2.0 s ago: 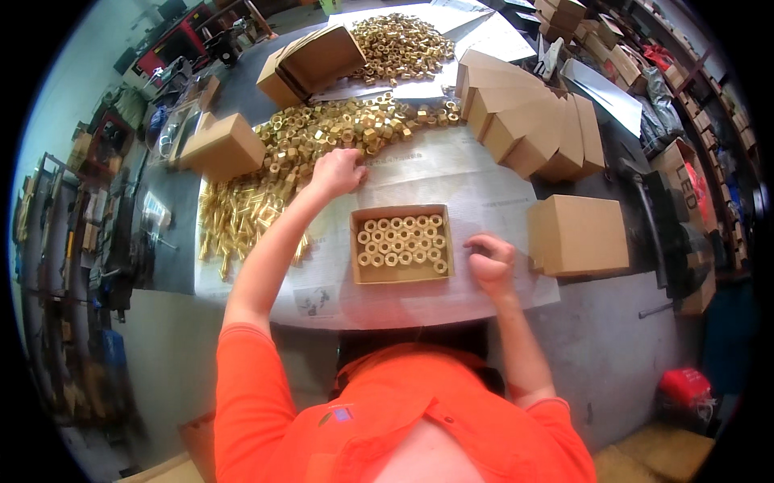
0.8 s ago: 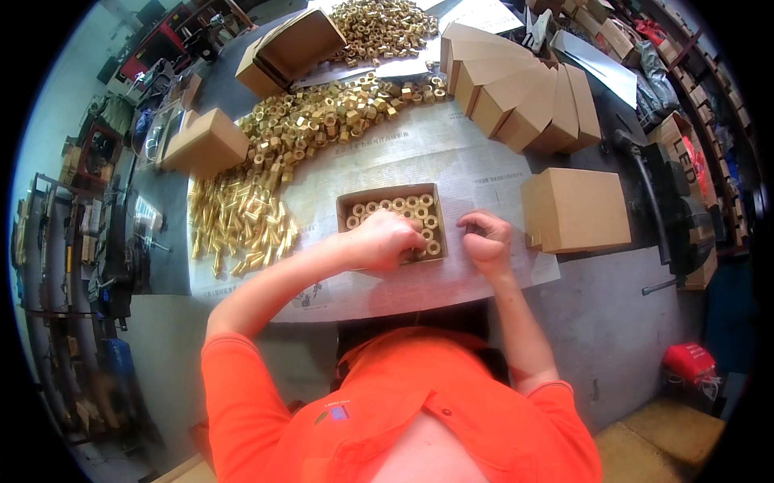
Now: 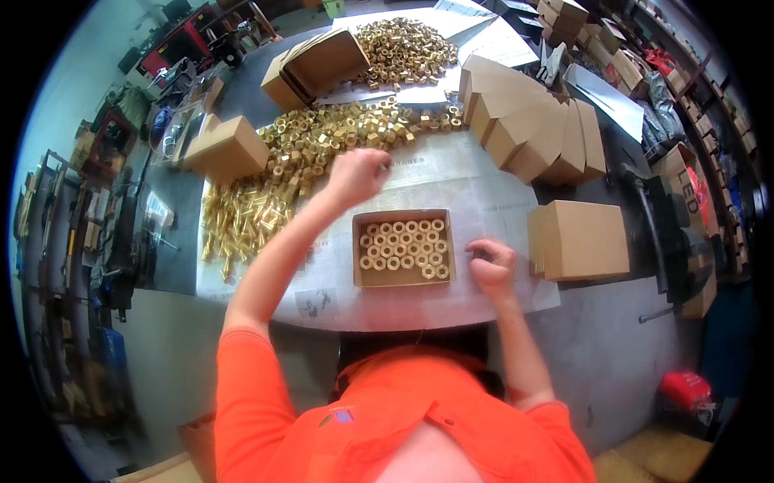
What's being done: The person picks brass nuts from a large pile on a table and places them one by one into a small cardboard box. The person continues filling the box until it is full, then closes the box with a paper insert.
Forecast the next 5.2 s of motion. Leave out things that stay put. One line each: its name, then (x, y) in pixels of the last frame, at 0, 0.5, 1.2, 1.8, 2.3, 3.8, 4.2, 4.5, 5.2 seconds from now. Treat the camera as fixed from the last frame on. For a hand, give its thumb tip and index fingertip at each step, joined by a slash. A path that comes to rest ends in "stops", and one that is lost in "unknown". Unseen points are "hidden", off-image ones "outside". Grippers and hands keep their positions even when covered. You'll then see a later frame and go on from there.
brass hex nut: hidden (365, 154) (370, 160) (350, 178) (408, 275) (414, 274) stops
brass hex nut: hidden hidden hidden hidden hidden hidden (374, 142) (372, 135) (358, 189)
left hand: (386, 174)/(387, 168) (357, 166)/(360, 156) (371, 179)/(367, 173) (356, 181)/(351, 180) (395, 281)/(403, 279) (360, 180)/(363, 173) (377, 150)/(368, 144) (378, 139)/(364, 136) (359, 187)/(356, 183)

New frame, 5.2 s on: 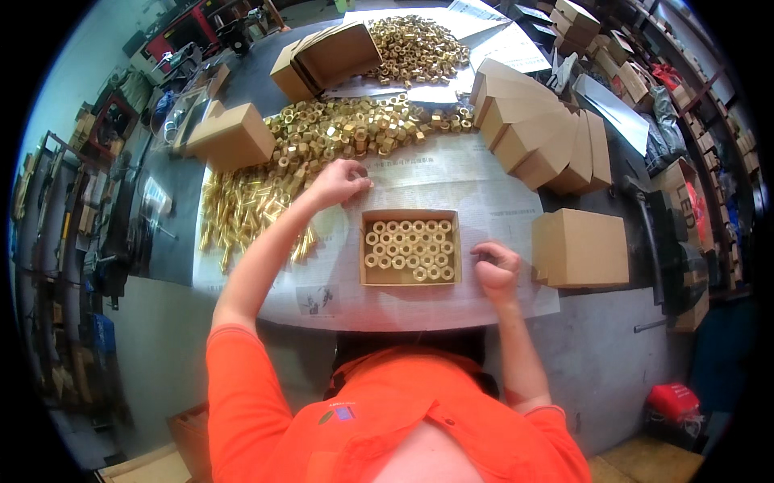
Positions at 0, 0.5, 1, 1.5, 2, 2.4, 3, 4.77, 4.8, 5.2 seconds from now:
brass hex nut: (366, 184) (361, 180) (399, 275) (407, 275) stops
brass hex nut: hidden hidden hidden hidden hidden (390, 141) (371, 168) (394, 274) stops
left hand: (369, 183)/(365, 178) (362, 183)/(356, 181) (386, 277)/(396, 273) (392, 276)/(396, 276) (405, 240)/(407, 234) (395, 150)/(377, 150) (372, 171)/(369, 165) (386, 278)/(388, 275) (386, 278)/(389, 276) (399, 190)/(403, 188)

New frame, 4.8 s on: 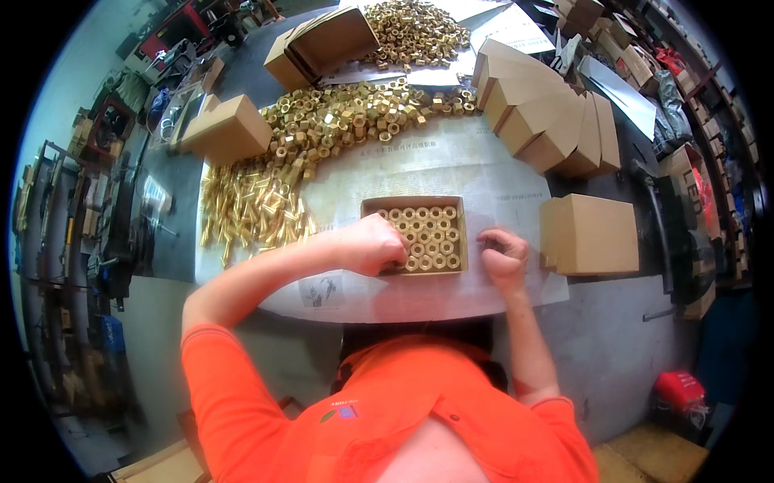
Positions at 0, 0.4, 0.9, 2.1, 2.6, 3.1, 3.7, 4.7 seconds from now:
brass hex nut: hidden hidden (381, 146) (373, 218) (383, 266) stops
left hand: (390, 268)/(393, 265) (400, 177)/(404, 174) (389, 151)/(378, 159) (367, 221)/(373, 214) (370, 267)/(370, 263) (370, 264)/(372, 264) (379, 173)/(390, 163) (437, 98)/(429, 88)
right hand: (490, 251)/(483, 241) (490, 250)/(483, 241) (488, 250)/(482, 241) (489, 251)/(481, 241) (491, 251)/(483, 241) (488, 252)/(480, 242) (494, 227)/(487, 219) (479, 235)/(473, 226)

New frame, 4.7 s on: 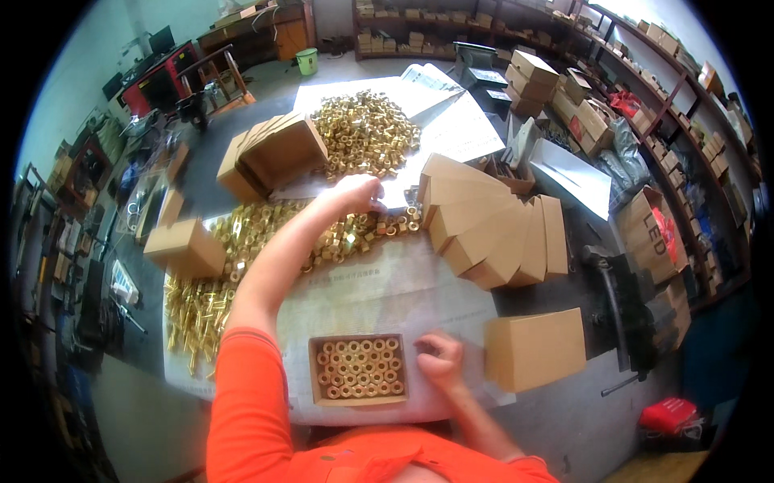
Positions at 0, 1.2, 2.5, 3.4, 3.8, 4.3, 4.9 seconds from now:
white paper sheet: (393, 193) (394, 194) (382, 293) (325, 281) (311, 313) (360, 347) (357, 354)
white paper sheet: hidden hidden (395, 311) (398, 272) (413, 275) stops
left hand: (384, 213)/(377, 199) (377, 202)/(375, 202) (372, 332)/(362, 326) (301, 289)/(297, 290) (282, 335)/(280, 330) (314, 347)/(315, 352) (321, 362)/(308, 328)
right hand: (424, 353)/(419, 345) (427, 356)/(422, 347) (442, 314)/(420, 271) (422, 281)/(414, 260) (430, 327)/(400, 311) (424, 364)/(395, 347) (404, 371)/(398, 353)

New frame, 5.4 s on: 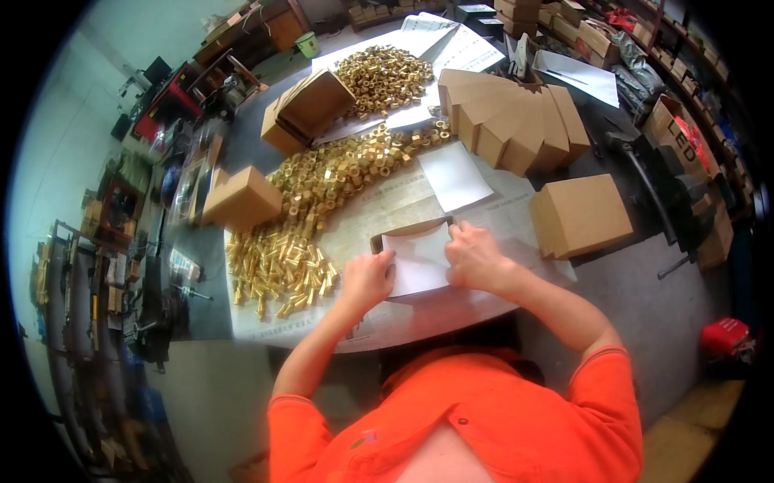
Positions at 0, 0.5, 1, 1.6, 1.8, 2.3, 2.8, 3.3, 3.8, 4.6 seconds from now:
brass hex nut: hidden hidden hidden hidden hidden hidden hidden (334, 176) (405, 223) (449, 228)
left hand: (391, 268)/(392, 256) (392, 272)/(389, 272) (394, 273)/(391, 273) (400, 278)/(398, 275) (399, 279)/(396, 277) (406, 293)/(401, 290) (352, 215)/(351, 205) (337, 189)/(336, 182) (412, 232)/(405, 232) (448, 238)/(443, 236)
right hand: (455, 267)/(460, 260) (457, 263)/(459, 257) (439, 302)/(412, 273) (438, 299)/(410, 270) (440, 299)/(410, 271) (451, 302)/(415, 283) (451, 283)/(422, 258) (488, 253)/(480, 238) stops

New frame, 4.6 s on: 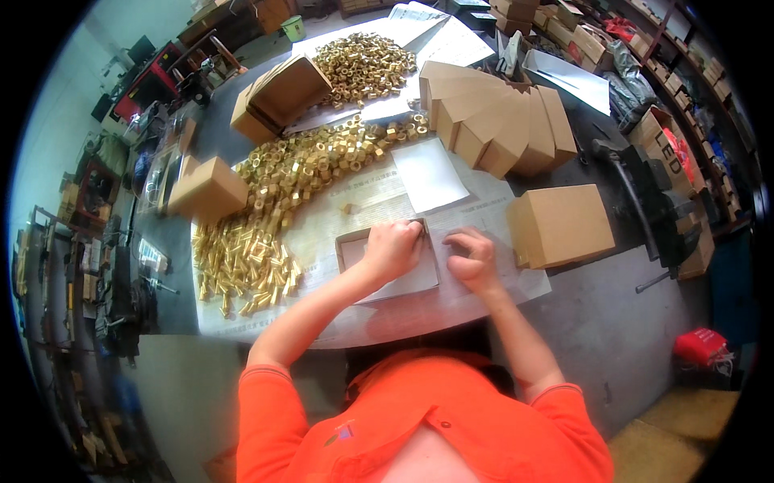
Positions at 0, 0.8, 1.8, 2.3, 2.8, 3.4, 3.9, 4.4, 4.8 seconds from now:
brass hex nut: hidden (343, 200) (404, 231) stops
brass hex nut: hidden hidden hidden hidden hidden (282, 212) (304, 218) stops
left hand: (419, 239)/(414, 236) (350, 205)/(343, 196) (404, 247)/(406, 235) (409, 242)/(404, 237) (399, 239)/(398, 231) (289, 230)/(288, 222) (310, 227)/(303, 223) stops

